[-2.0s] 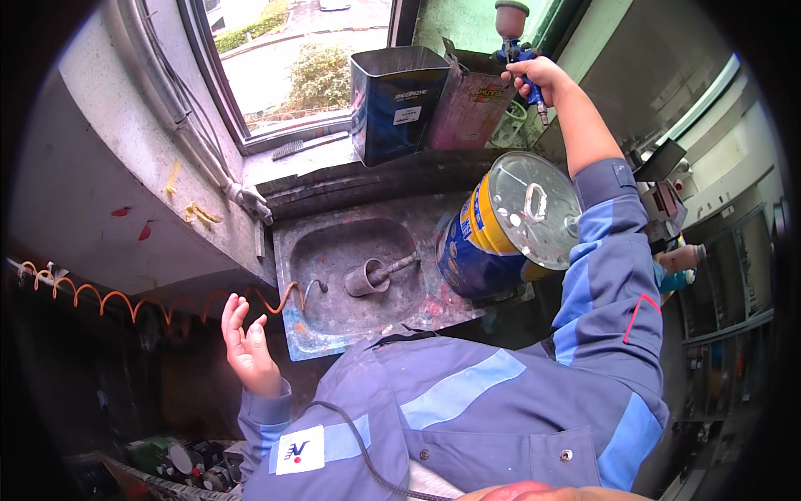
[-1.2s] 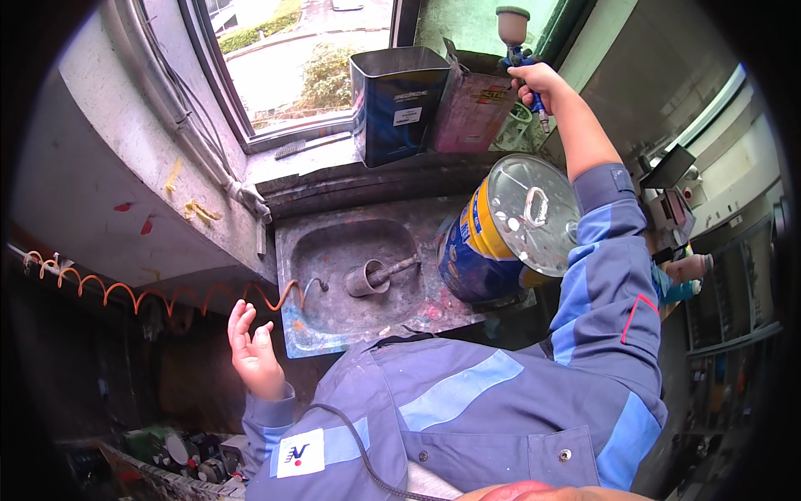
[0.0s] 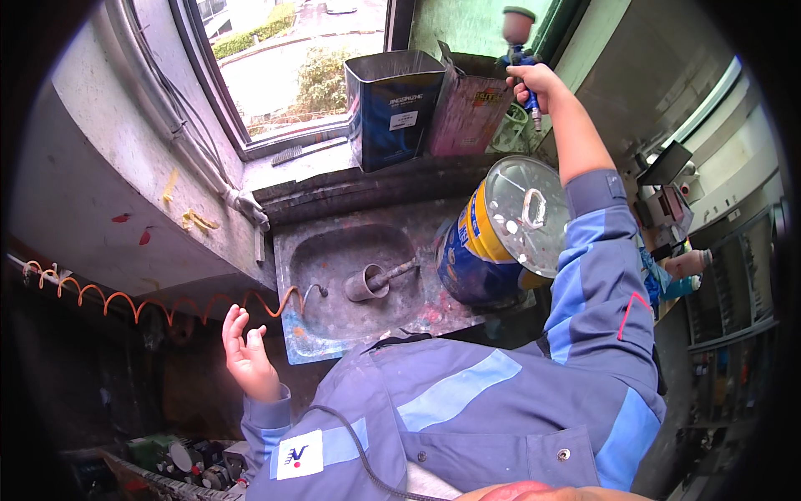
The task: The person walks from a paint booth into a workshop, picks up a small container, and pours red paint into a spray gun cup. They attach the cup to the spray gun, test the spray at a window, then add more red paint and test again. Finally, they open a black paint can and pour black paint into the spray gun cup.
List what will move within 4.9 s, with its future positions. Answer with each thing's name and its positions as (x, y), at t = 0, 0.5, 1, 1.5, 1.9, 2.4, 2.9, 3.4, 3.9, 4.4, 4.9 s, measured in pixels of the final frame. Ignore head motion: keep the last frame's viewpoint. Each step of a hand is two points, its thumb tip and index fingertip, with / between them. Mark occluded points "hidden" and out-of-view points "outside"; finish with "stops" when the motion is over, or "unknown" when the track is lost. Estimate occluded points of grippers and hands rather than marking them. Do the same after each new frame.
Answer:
blue spray gun with white cup: (518, 58) (512, 55) (517, 52) (522, 54) (522, 53) (520, 55) (515, 59) (515, 55) (516, 56) (412, 175) (388, 295)
white spray cup lid with blue vent: (519, 13) (510, 10) (520, 7) (522, 6) (522, 6) (519, 8) (516, 11) (514, 8) (517, 9) (428, 91) (363, 258)
left hand: (252, 333)/(244, 314) (252, 333)/(244, 314) (254, 336)/(246, 318) (255, 330)/(242, 308) (255, 330)/(240, 307) (255, 330)/(244, 309) (256, 328)/(248, 309) (254, 328)/(245, 309) (255, 327)/(245, 307) (327, 249)/(269, 155) (370, 285)/(403, 227)
right hand: (503, 66)/(506, 74) (502, 65)/(505, 73) (504, 64)/(511, 73) (509, 66)/(519, 76) (509, 68)/(519, 75) (509, 69)/(514, 76) (507, 73)/(506, 79) (503, 69)/(510, 77) (503, 69)/(507, 77) (410, 216)/(401, 204) (388, 311)/(366, 299)

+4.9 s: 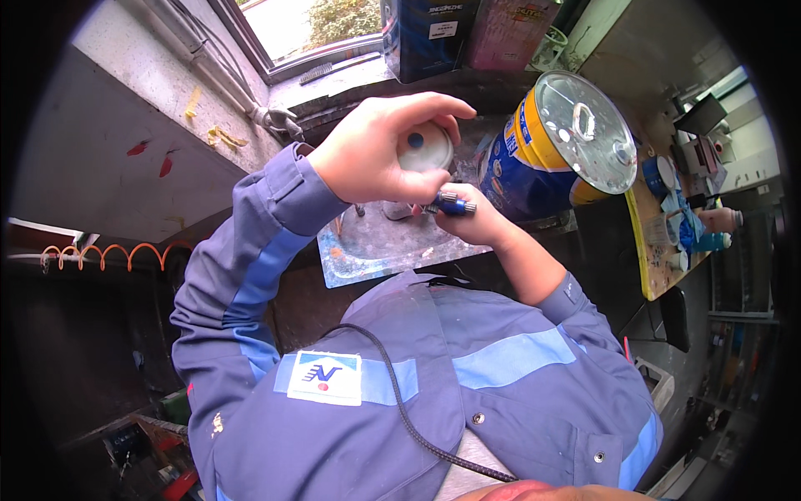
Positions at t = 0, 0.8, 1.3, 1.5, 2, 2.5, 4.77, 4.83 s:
blue spray gun with white cup: (438, 200) (440, 180) (458, 181) (476, 168) (580, 25) outside outside outside
white spray cup lid with blue vent: (423, 145) (430, 112) (358, 128) (365, 202) (360, 228) (353, 234) (358, 241) (359, 241)
left hand: (431, 175)/(465, 113) (444, 126)/(435, 80) (340, 123)/(355, 106) (374, 208)/(346, 180) (369, 231)/(342, 210) (363, 238)/(332, 220) (367, 244)/(339, 226) (368, 244)/(339, 226)
right hand: (438, 218)/(414, 205) (448, 204)/(440, 169) (463, 199)/(456, 172) (481, 187)/(474, 161) (588, 59)/(597, 65) (605, 10)/(603, 8) outside outside

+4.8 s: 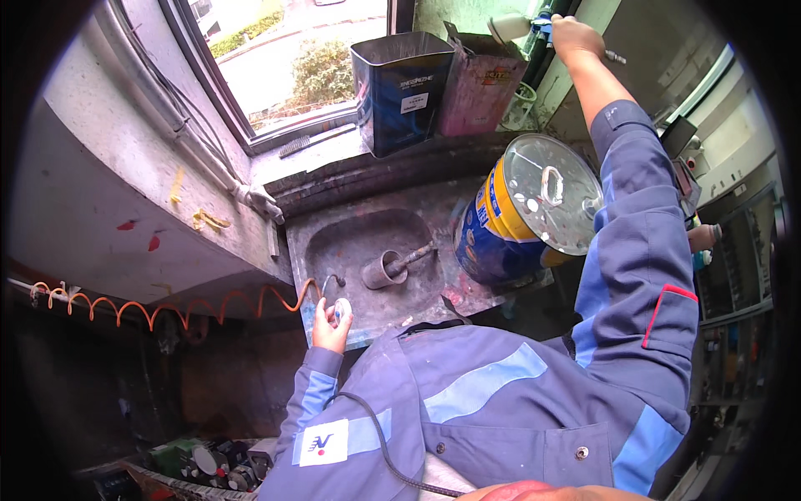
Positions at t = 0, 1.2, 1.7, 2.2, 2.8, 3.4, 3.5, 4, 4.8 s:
blue spray gun with white cup: (542, 25) (608, 272) (611, 369) (660, 263) (565, 40) (645, 121) (657, 137) (585, 426) (643, 393)
white spray cup lid with blue vent: (340, 312) (385, 280) (408, 239) (379, 284) (379, 280) (407, 267) (434, 283) (595, 341) (662, 288)
left hand: (349, 315)/(321, 297) (362, 256)/(389, 263) (399, 247)/(405, 218) (380, 284)/(363, 259) (384, 292)/(365, 266) (398, 275)/(398, 249) (417, 286)/(425, 262) (573, 344)/(581, 310) (647, 300)/(655, 285)
right hand: (566, 24)/(562, 20) (599, 270)/(625, 251) (601, 370)/(623, 358) (651, 279)/(667, 263) (563, 24)/(565, 23) (623, 74)/(625, 72) (646, 139)/(652, 135) (565, 426)/(567, 426) (628, 398)/(632, 396)

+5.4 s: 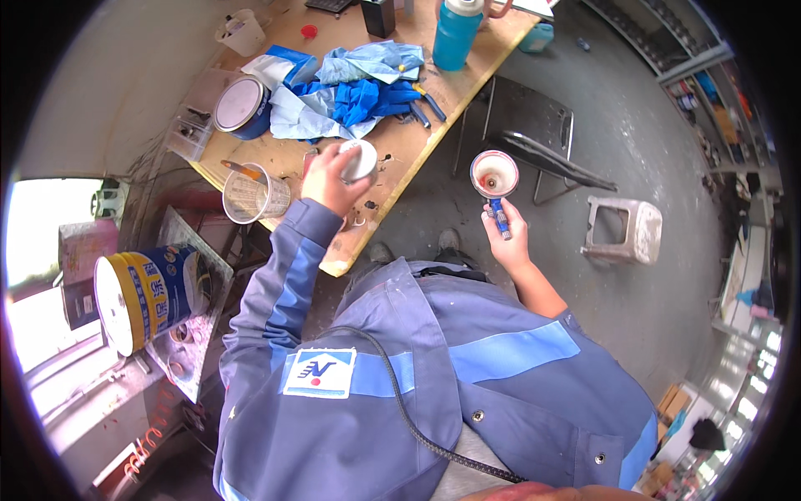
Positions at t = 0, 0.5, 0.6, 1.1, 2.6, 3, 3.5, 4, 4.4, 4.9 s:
blue spray gun with white cup: (496, 203) (449, 149) (432, 141) (378, 115) (344, 118) stops
small jar of black paint: (354, 168) (357, 173) (357, 172) (365, 168) (357, 160) (371, 164) (383, 157) (382, 157) (383, 151) (371, 156)
white jar lid with black writing: (357, 159) (354, 163) (356, 163) (361, 159) (334, 161) (345, 169) (364, 161) (359, 169) (351, 149) (405, 149)
left hand: (366, 179)/(359, 147) (370, 184)/(314, 155) (368, 186)/(309, 158) (368, 202)/(333, 179) (386, 156)/(346, 135) (397, 164)/(350, 129) (400, 163)/(372, 143) (398, 165)/(372, 146) (401, 165)/(371, 146) (392, 167)/(363, 150)
right hand: (486, 217)/(493, 200) (444, 171)/(444, 155) (427, 163)/(426, 146) (391, 136)/(395, 122) (328, 183)/(320, 139) (366, 175)/(326, 146) (389, 163)/(368, 133) (401, 151)/(360, 144) (397, 142)/(365, 106) (427, 158)/(423, 122)

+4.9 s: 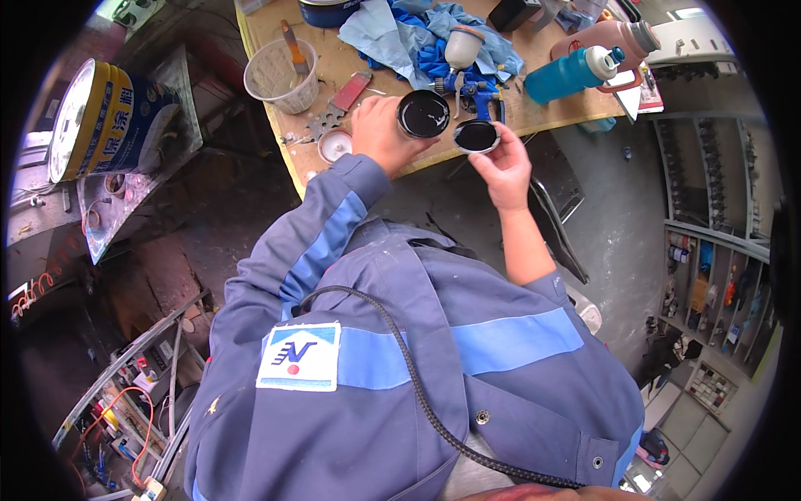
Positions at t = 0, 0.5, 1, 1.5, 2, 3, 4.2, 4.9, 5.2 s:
blue spray gun with white cup: (463, 81) (463, 81) (463, 81) (481, 91) (447, 131) (438, 139) (479, 165) (544, 208) (546, 204)
small jar of black paint: (423, 116) (366, 94) (349, 86) (347, 83) (351, 80) (366, 75) (402, 71) (446, 114) (449, 116)
white jar lid with black writing: (477, 135) (399, 114) stops
left hand: (433, 140)/(417, 107) (381, 123)/(366, 89) (362, 110)/(345, 80) (364, 113)/(348, 79) (363, 112)/(354, 76) (356, 103)/(354, 52) (409, 111)/(397, 80) (457, 136)/(437, 108) (449, 138)/(406, 85)
right hand: (470, 155)/(488, 122) (450, 129)/(459, 113) (474, 110)/(493, 113) (483, 116)/(497, 111) (462, 153)/(468, 140) (452, 157)/(458, 144) (467, 180)/(474, 169) (523, 217)/(528, 210) (525, 212)/(529, 204)

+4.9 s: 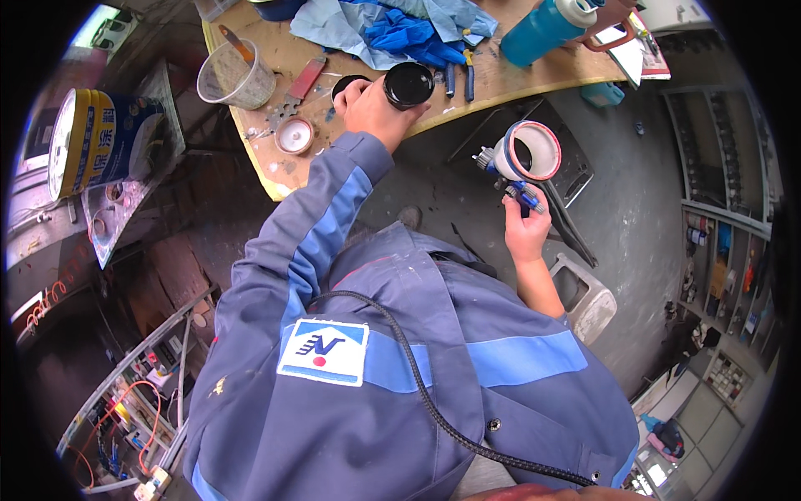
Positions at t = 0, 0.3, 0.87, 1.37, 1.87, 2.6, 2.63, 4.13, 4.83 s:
blue spray gun with white cup: (511, 178) (513, 170) (494, 161) (507, 171) (504, 168) (508, 172) (508, 172) (460, 232) (496, 397)
white spray cup lid with blue vent: (294, 135) (294, 135) (294, 135) (294, 135) (294, 135) (294, 135) (294, 135) (375, 133) (530, 431)
white jar lid with black writing: (348, 88) (348, 88) (348, 75) (386, 70) (394, 65) (416, 83) stops
left hand: (425, 109)/(400, 83) (417, 112)/(360, 63) (365, 89)/(322, 35) (397, 87)/(374, 50) (390, 53)/(384, 61) (421, 97)/(415, 66) (423, 103)/(419, 72) (368, 183)/(366, 87) (512, 435)/(558, 439)
right hand: (509, 194)/(514, 185) (510, 187)/(515, 178) (497, 179)/(502, 169) (506, 192)/(513, 182) (504, 188)/(511, 178) (508, 190)/(514, 183) (508, 189)/(514, 182) (456, 249)/(466, 243) (485, 408)/(492, 405)

